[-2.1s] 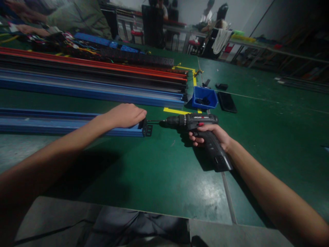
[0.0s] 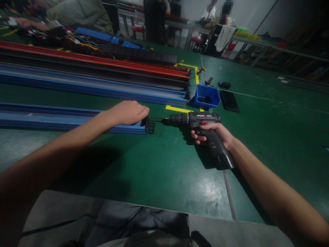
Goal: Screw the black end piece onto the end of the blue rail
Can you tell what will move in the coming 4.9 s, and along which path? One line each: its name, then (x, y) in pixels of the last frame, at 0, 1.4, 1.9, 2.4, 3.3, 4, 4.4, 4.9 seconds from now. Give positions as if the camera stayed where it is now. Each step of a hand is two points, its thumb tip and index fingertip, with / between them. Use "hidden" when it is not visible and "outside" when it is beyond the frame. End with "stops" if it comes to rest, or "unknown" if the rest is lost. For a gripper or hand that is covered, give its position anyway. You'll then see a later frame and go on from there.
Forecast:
blue rail with black end piece: (72, 119) (69, 119) (71, 119) (68, 118) (76, 119) (62, 118) (61, 118) (64, 118)
right hand: (199, 128)/(194, 131) (201, 128)/(194, 131) (201, 130)/(191, 134) (202, 131)/(192, 135) (203, 135)/(193, 135) (205, 134)/(196, 135) (204, 134)/(195, 135) (202, 132)/(197, 137)

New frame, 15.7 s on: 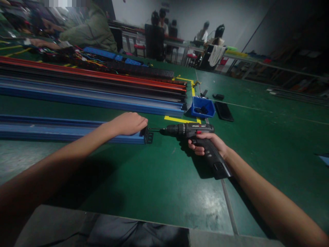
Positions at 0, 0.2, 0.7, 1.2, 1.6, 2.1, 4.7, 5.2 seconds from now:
black cordless drill: (200, 139) (201, 138) (201, 138) (201, 139) (201, 141) (201, 141) (224, 159) (221, 162)
blue rail with black end piece: (72, 130) (71, 131) (70, 130) (68, 130) (70, 129) (64, 129) hidden outside
left hand: (144, 124)/(140, 126) (143, 124)/(140, 126) (144, 124)/(140, 127) (144, 124)/(141, 126) (145, 125)/(141, 127) (145, 121)/(140, 128) (130, 146)/(147, 136) (76, 135)/(71, 137)
right hand: (197, 136)/(192, 141) (197, 136)/(191, 141) (196, 137)/(191, 142) (197, 138)/(189, 143) (198, 141)/(192, 147) (198, 142)/(193, 148) (229, 164)/(220, 149) (227, 162)/(218, 156)

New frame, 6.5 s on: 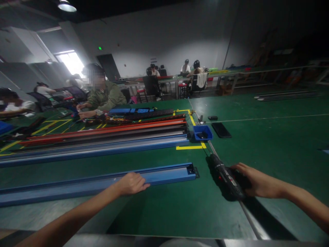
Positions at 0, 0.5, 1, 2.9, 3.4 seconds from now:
long blue rail: (98, 149) (98, 149) (98, 149) (95, 162) (95, 167)
left hand: (149, 184)/(142, 185) (128, 159)/(129, 154) (104, 162)/(104, 160) (115, 153)/(107, 159) (113, 156)/(102, 163)
right hand: (245, 189)/(228, 171) (196, 151)/(195, 135) (176, 151)/(176, 138) (176, 155)/(179, 144) (179, 161)/(181, 150)

